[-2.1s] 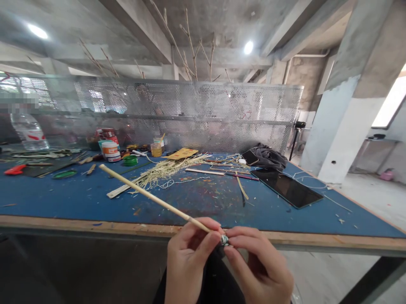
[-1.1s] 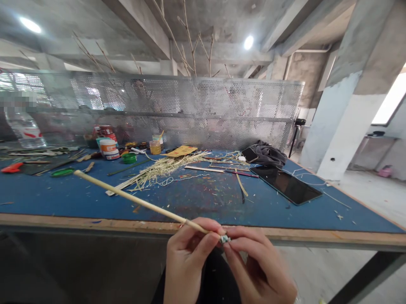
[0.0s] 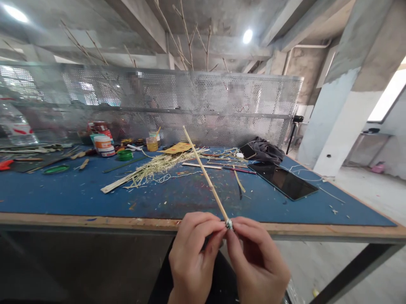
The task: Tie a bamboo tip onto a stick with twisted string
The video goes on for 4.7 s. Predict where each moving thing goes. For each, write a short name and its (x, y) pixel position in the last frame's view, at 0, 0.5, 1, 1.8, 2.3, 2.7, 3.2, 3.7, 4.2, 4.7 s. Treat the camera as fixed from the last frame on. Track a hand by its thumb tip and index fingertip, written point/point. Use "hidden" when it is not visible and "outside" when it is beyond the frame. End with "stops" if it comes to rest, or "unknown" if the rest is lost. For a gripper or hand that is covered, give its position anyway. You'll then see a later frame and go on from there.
bamboo stick with pointed tip: (207, 177) (198, 183) (201, 193) (195, 200) (189, 206) (188, 214) (219, 227) (235, 224) stops
green and white twisted string: (229, 225) (227, 225) (227, 223) (220, 221) (227, 221) (228, 222) (232, 221) (227, 223) (227, 225) (227, 229)
left hand: (217, 229)/(224, 230) (219, 230)/(226, 229) (219, 231)/(227, 226) (217, 224)/(217, 229) (214, 225)/(219, 229) (216, 230)/(222, 236) (223, 228)/(224, 230) (218, 227)/(227, 220) (221, 226)/(227, 223) (225, 225)/(230, 226)
right hand: (230, 233)/(232, 231) (228, 235)/(230, 224) (229, 235)/(231, 227) (226, 233)/(223, 224) (231, 226)/(234, 223) (232, 227)/(235, 222) (240, 222)/(237, 222) (229, 232)/(234, 220) (233, 235)/(234, 243) (238, 243)/(239, 241)

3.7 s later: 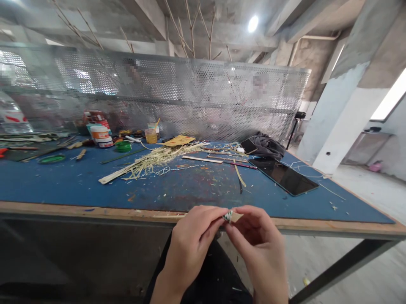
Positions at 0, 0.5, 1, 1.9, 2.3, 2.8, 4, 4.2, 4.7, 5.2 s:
bamboo stick with pointed tip: (235, 218) (236, 217) (235, 215) (236, 221) (238, 226) (222, 276) (236, 274) (229, 275) (237, 278) (241, 277)
green and white twisted string: (228, 216) (228, 219) (228, 223) (231, 228) (231, 230) (236, 234) (233, 231) (237, 237) (233, 241) (233, 228)
left hand: (219, 221)/(228, 213) (221, 220)/(228, 216) (226, 219)/(230, 220) (230, 226)/(231, 231) (230, 232)/(229, 236) (231, 241)/(233, 251) (223, 232)/(230, 234) (225, 236)/(233, 239) (224, 244)/(228, 244) (225, 234)/(231, 235)
right hand: (230, 226)/(235, 214) (235, 229)/(235, 237) (239, 237)/(241, 236) (232, 240)/(228, 238) (235, 245)/(231, 242) (240, 245)/(238, 245) (236, 238)/(235, 234) (236, 243)/(236, 239) (238, 242)/(236, 240) (238, 232)/(236, 226)

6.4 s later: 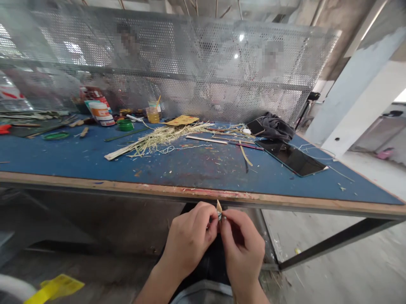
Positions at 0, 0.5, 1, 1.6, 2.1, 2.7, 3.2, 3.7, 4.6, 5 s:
bamboo stick with pointed tip: (219, 209) (220, 269) (220, 282) (219, 268) (222, 276) (223, 274) (222, 275) (221, 274) (219, 271) (217, 275)
green and white twisted string: (220, 216) (215, 218) (212, 222) (212, 220) (216, 225) (225, 233) (229, 233) (225, 232) (221, 229) (218, 236)
left hand: (212, 216)/(215, 222) (210, 221)/(214, 223) (208, 220)/(210, 227) (208, 220)/(210, 226) (209, 228)/(213, 233) (218, 240)/(223, 242) (216, 256)/(229, 247) (210, 252)/(226, 243) (207, 244)/(221, 241) (209, 240)/(212, 245)
right hand: (226, 221)/(220, 219) (218, 221)/(217, 220) (215, 228)/(212, 223) (212, 223)/(215, 217) (216, 228)/(213, 222) (225, 235)/(225, 229) (230, 239)/(232, 236) (227, 236)/(228, 233) (222, 235)/(223, 232) (218, 241)/(219, 240)

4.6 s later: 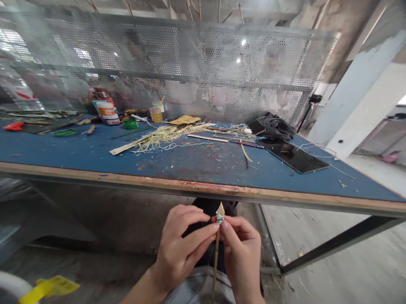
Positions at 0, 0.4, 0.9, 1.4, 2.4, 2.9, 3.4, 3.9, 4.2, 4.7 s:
bamboo stick with pointed tip: (216, 256) (214, 259) (213, 261) (213, 262) (209, 251) (210, 248) (212, 250) (213, 253) (215, 255) (216, 257)
green and white twisted string: (219, 218) (216, 223) (214, 223) (213, 223) (203, 220) (202, 216) (205, 214) (205, 211) (207, 212) (212, 217)
left hand: (205, 231)/(218, 227) (207, 227)/(210, 231) (205, 226)/(207, 232) (204, 228)/(207, 234) (197, 218)/(193, 231) (193, 215)/(194, 222) (196, 216)/(200, 221) (197, 215)/(199, 221) (200, 218)/(203, 223) (204, 224)/(207, 229)
right hand: (221, 223)/(221, 221) (216, 229)/(217, 225) (215, 232)/(216, 230) (213, 233)/(216, 229) (205, 228)/(202, 232) (207, 227)/(199, 226) (209, 226)/(205, 224) (208, 223)/(207, 226) (210, 223)/(209, 227) (215, 222)/(209, 233)

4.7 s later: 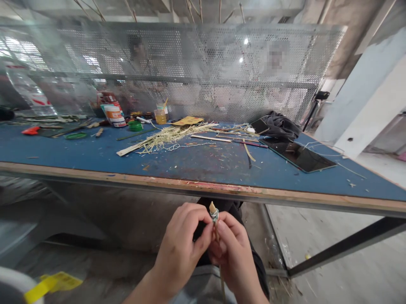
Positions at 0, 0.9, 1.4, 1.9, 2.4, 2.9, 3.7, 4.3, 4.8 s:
bamboo stick with pointed tip: (219, 255) (221, 254) (222, 254) (222, 254) (224, 253) (225, 249) (207, 176) (231, 173) (213, 169)
green and white twisted string: (214, 216) (215, 217) (216, 215) (214, 217) (218, 212) (217, 206) (222, 146) (236, 135) (206, 142)
left hand: (206, 222)/(209, 228) (206, 224)/(207, 229) (203, 219)/(199, 231) (196, 216)/(196, 225) (199, 210)/(197, 224) (189, 200)/(188, 193) (203, 198)/(208, 199) (200, 178)/(205, 170) (203, 146)/(201, 150)
right hand: (217, 221)/(212, 232) (214, 224)/(210, 230) (220, 220)/(216, 228) (217, 219)/(214, 231) (222, 217)/(218, 228) (222, 219)/(219, 220) (220, 176)/(233, 157) (231, 170)/(226, 170) (210, 178)/(215, 175)

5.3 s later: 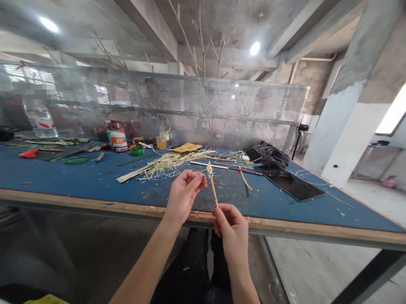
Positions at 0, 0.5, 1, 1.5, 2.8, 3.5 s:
bamboo stick with pointed tip: (215, 198) (219, 202) (218, 202) (217, 201) (201, 200) (199, 204)
green and white twisted string: (209, 174) (216, 176) (216, 173) (215, 172) (201, 169) (194, 167)
left hand: (203, 176)/(198, 181) (211, 179)/(196, 174) (214, 177)/(200, 173) (217, 176)/(213, 175) (200, 173)/(204, 173) (194, 172)/(198, 171)
right hand: (216, 207)/(213, 211) (216, 211)/(213, 215) (218, 209)/(213, 214) (219, 208)/(210, 209) (201, 223)/(191, 229) (185, 232)/(181, 248)

